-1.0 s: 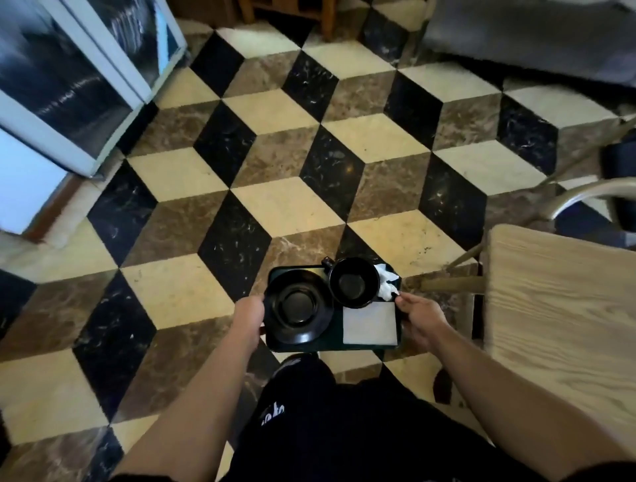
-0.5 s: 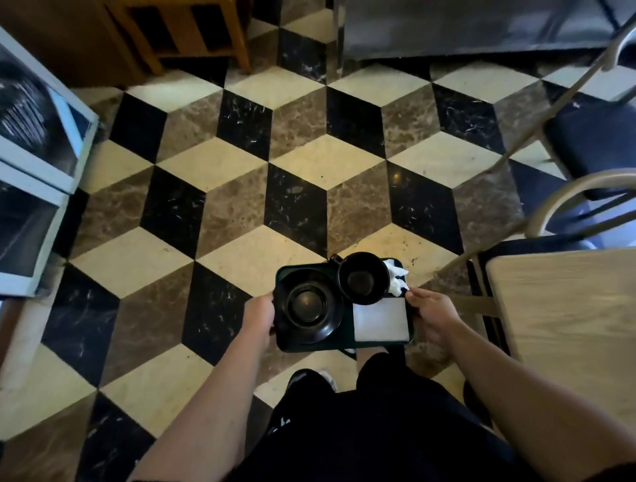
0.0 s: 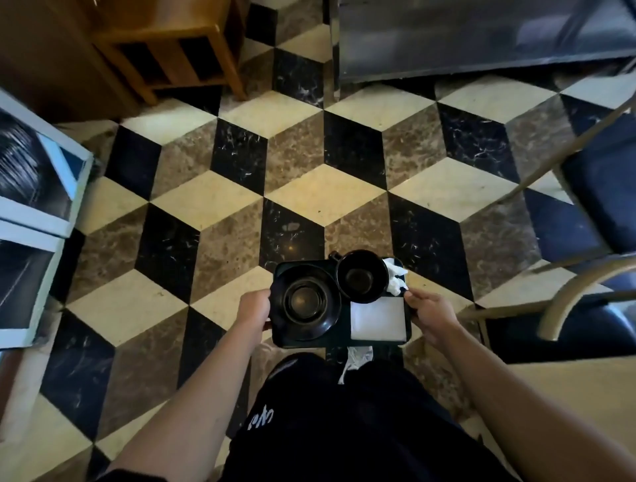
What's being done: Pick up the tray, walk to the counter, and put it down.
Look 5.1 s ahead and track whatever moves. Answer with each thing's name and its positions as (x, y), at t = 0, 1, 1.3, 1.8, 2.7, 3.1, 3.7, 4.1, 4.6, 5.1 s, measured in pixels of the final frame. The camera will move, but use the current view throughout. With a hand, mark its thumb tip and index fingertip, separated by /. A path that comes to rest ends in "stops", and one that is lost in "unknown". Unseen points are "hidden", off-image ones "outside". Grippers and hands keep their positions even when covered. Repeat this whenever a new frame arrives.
dark tray with cup, saucer and napkins: (340, 303) (350, 102) (361, 62) outside outside outside outside outside outside outside
left hand: (269, 297)/(279, 300) (295, 90)/(303, 98) (307, 47)/(314, 56) outside outside outside outside outside outside outside
right hand: (407, 297)/(401, 292) (405, 99)/(398, 96) (413, 53)/(408, 56) outside outside outside outside outside outside outside

